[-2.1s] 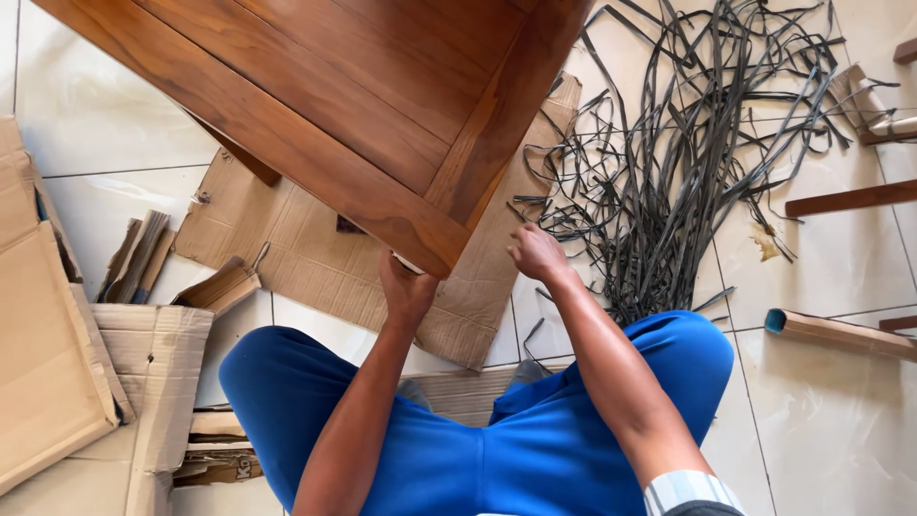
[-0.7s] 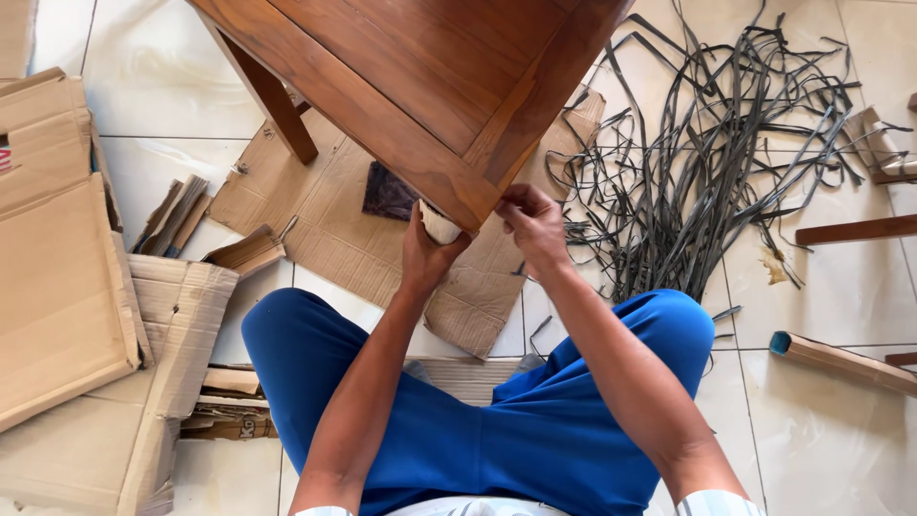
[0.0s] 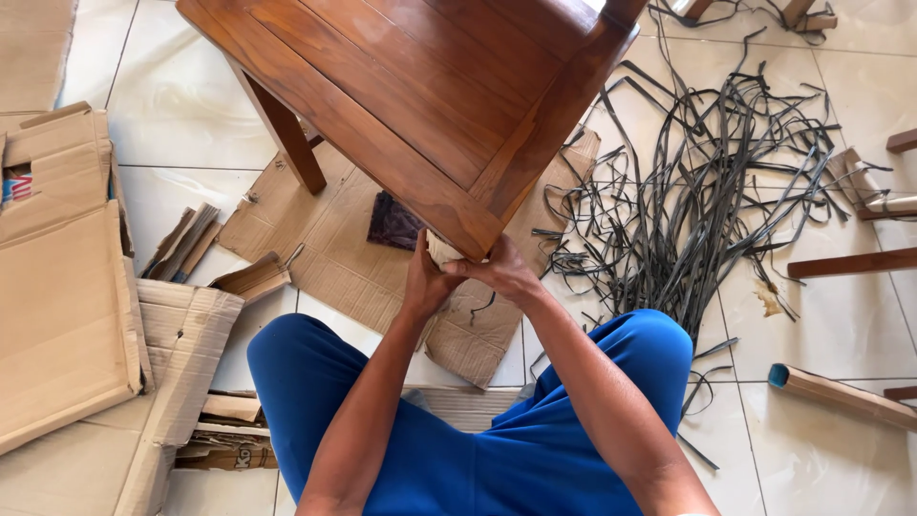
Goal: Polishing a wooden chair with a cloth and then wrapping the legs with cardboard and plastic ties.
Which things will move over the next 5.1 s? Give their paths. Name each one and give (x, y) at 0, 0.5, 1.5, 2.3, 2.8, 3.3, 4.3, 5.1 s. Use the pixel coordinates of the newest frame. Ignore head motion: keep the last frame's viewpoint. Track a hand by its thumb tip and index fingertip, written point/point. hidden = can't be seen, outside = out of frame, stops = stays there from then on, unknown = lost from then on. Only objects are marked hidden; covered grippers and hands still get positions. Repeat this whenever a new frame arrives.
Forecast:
black plastic tie: (484, 294) (470, 283) (432, 267) (449, 270) (445, 278) (447, 277) (444, 261) (444, 255)
folded cardboard sleeve: (443, 251) (442, 276) (443, 255) stops
left hand: (479, 268)/(439, 218) (420, 239)/(428, 237) (437, 278)/(441, 281) (460, 286)/(456, 288) (458, 295)/(459, 293) (443, 296)/(441, 280) (437, 269)/(445, 273) (447, 265)/(445, 266)
right hand: (445, 274)/(459, 223) (445, 276)/(458, 225) (443, 263)/(478, 227) (458, 275)/(458, 279) (448, 276)/(454, 272) stops

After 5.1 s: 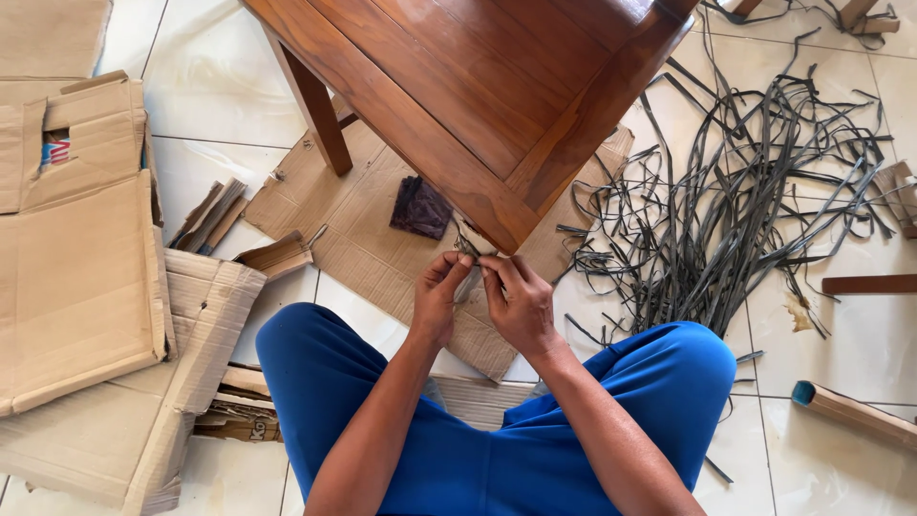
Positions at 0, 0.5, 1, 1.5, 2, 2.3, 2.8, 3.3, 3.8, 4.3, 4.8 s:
left hand: (472, 260)/(470, 260) (472, 279)/(471, 273) (469, 284)/(459, 294) (452, 249)/(453, 260) (464, 287)/(459, 291) (474, 289)/(470, 296) (470, 264)/(471, 265) (472, 255)/(475, 261) (471, 262)/(473, 268) (467, 268)/(468, 264) (471, 265)/(468, 261)
right hand: (487, 268)/(481, 264) (485, 274)/(478, 269) (495, 278)/(488, 267) (506, 264)/(504, 261) (489, 276)/(486, 270) (480, 279)/(470, 265) stops

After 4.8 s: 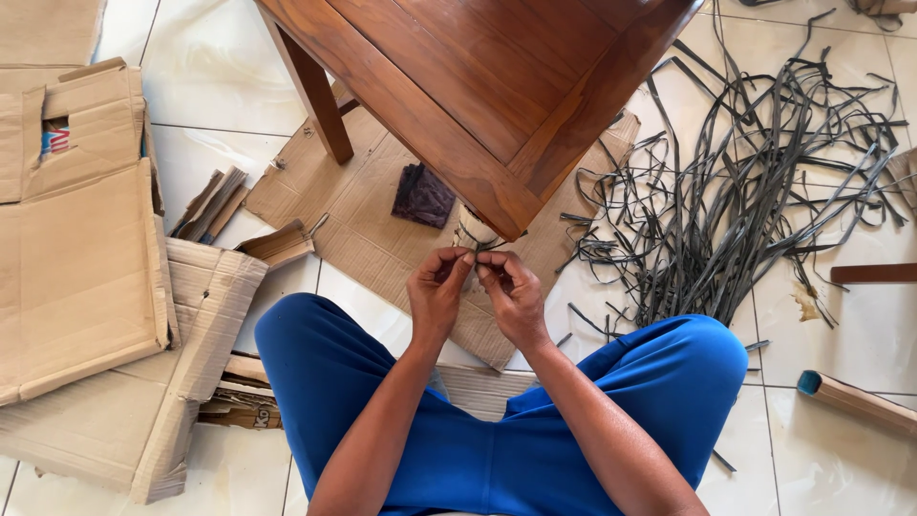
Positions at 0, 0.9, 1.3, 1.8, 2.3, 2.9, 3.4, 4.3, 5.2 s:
black plastic tie: hidden hidden hidden hidden (573, 261) (590, 270) (516, 297) (516, 275) (508, 259)
left hand: (473, 257)/(470, 253) (465, 231)/(464, 234) (465, 232)/(464, 234) (492, 259)/(478, 264) (512, 335)/(507, 328) (521, 331)/(517, 323) (509, 279)/(507, 297) (449, 229)/(446, 213) (451, 255)/(448, 258)
right hand: (480, 270)/(478, 260) (493, 266)/(495, 270) (491, 270)/(494, 271) (490, 276)/(491, 271) (553, 275)/(556, 274) (577, 283)/(583, 278) (516, 289)/(512, 279) (515, 229)/(515, 225) (514, 252)/(513, 252)

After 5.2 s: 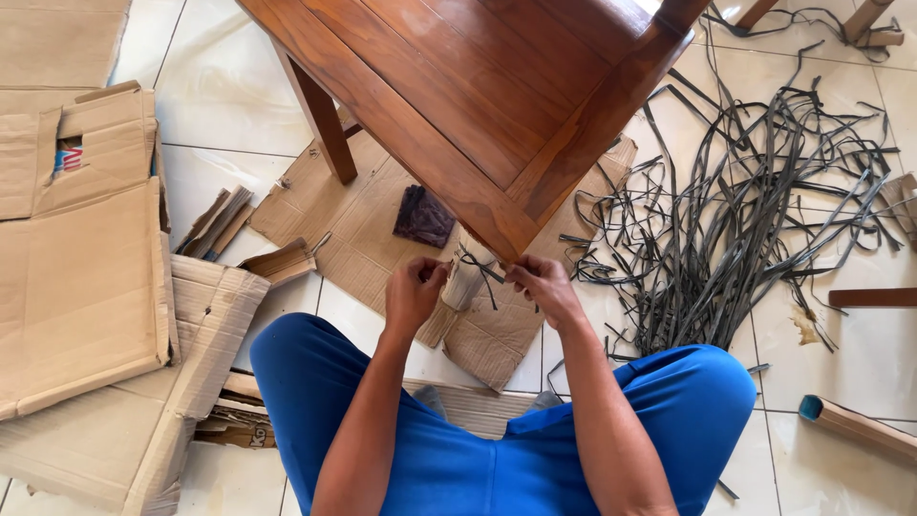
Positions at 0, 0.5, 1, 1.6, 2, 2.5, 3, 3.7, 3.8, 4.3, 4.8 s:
black plastic tie: (502, 275) (491, 273) (492, 283) (504, 294) (487, 288) (478, 282) (482, 283) (486, 282) (485, 283) stops
left hand: (447, 270)/(444, 273) (475, 267)/(473, 270) (466, 274)/(467, 276) (475, 287)/(476, 289) (466, 283)/(466, 284) (472, 280)/(473, 280) (481, 283)/(480, 285) (482, 282)/(481, 286) (484, 281)/(483, 285) (491, 277)/(488, 279) (483, 284)/(480, 282)
right hand: (508, 268)/(507, 268) (506, 275)/(506, 275) (511, 295)/(508, 292) (504, 306)/(504, 300) (495, 308)/(495, 300) (488, 299)/(487, 294) (483, 303)/(478, 301) (487, 307)/(478, 308) (487, 308)/(477, 305) (460, 439)/(462, 441) (494, 311)/(491, 309)

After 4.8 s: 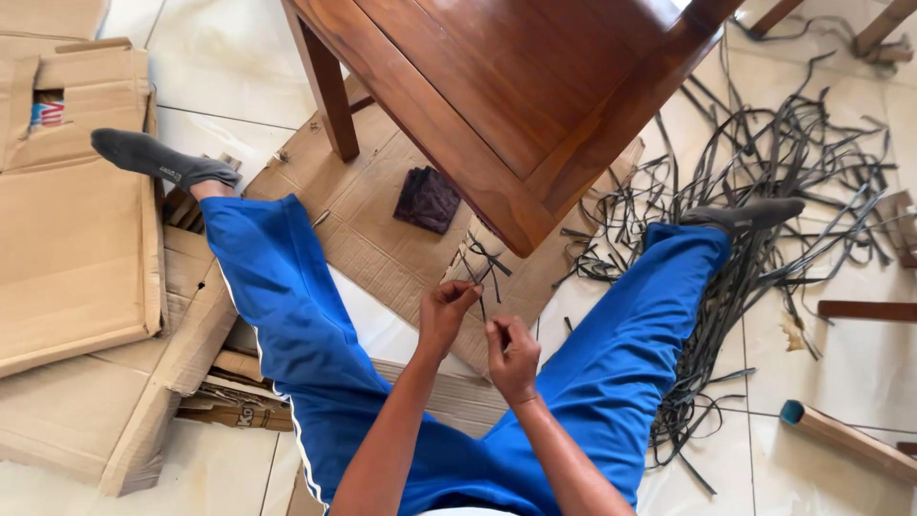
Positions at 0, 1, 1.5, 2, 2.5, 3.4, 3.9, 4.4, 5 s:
black plastic tie: (479, 288) (475, 284) (473, 282) (476, 276) (475, 274) stops
left hand: (481, 293)/(478, 290) (473, 307)/(474, 300) (475, 292)/(474, 294) (468, 271)/(470, 275) (470, 277)/(470, 273) (460, 279)/(461, 277) (453, 267)/(460, 264) (462, 288)/(468, 284) (472, 273)/(469, 270)
right hand: (492, 324)/(488, 320) (480, 288)/(479, 282) (483, 290)/(477, 282) (482, 278)/(481, 277) (480, 280)/(477, 278) (504, 270)/(505, 268) (495, 282)/(495, 280) (478, 281)/(473, 269) (480, 277)/(473, 269)

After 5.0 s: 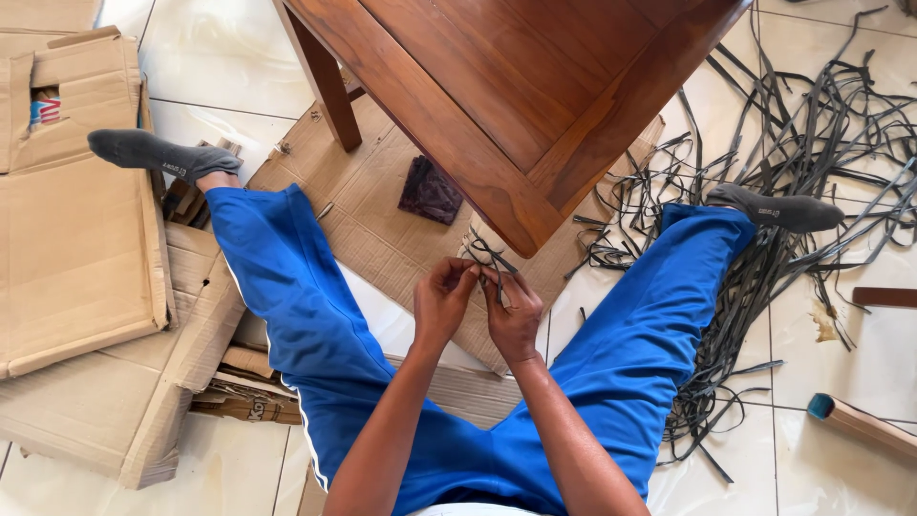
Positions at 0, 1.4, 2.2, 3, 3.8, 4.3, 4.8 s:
left hand: (478, 274)/(476, 271) (472, 278)/(474, 270) (470, 271)/(473, 269) (470, 266)/(471, 264) (471, 271)/(470, 262) (477, 304)/(477, 291) (486, 326)/(491, 318)
right hand: (487, 279)/(480, 272) (485, 279)/(481, 273) (488, 275)/(486, 272) (501, 281)/(497, 281) (501, 298)/(498, 298) (590, 282)/(590, 275) (590, 292)/(585, 274)

